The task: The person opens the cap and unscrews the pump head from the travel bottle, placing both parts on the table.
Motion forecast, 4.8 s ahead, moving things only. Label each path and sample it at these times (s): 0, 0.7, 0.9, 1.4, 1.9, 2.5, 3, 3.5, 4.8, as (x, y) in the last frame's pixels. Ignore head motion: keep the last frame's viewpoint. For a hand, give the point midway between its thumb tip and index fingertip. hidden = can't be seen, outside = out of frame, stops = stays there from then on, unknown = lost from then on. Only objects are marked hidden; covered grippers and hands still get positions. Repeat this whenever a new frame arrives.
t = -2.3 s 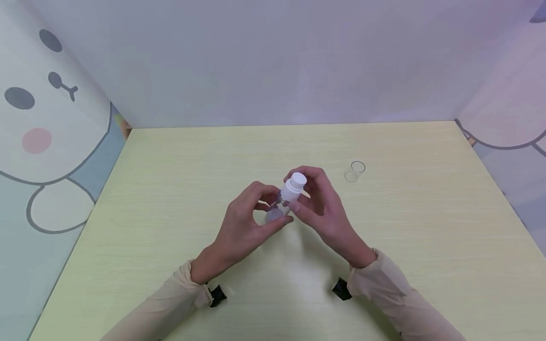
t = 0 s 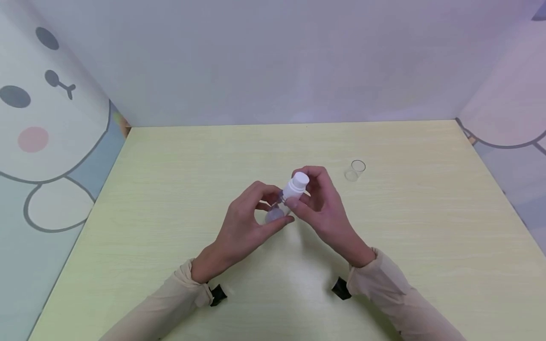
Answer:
white pump head: hidden (296, 185) (296, 186) (299, 187) (299, 179) (308, 175) (308, 183) (314, 188) (325, 187)

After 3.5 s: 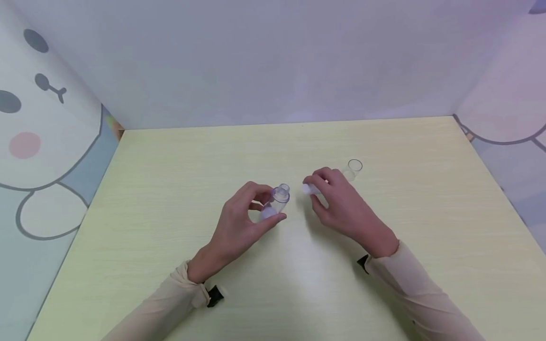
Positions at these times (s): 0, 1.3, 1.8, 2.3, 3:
white pump head: (310, 189) (322, 187) (321, 187) (322, 184) (329, 187)
right hand: (310, 193) (325, 190) (324, 191) (326, 187) (340, 201)

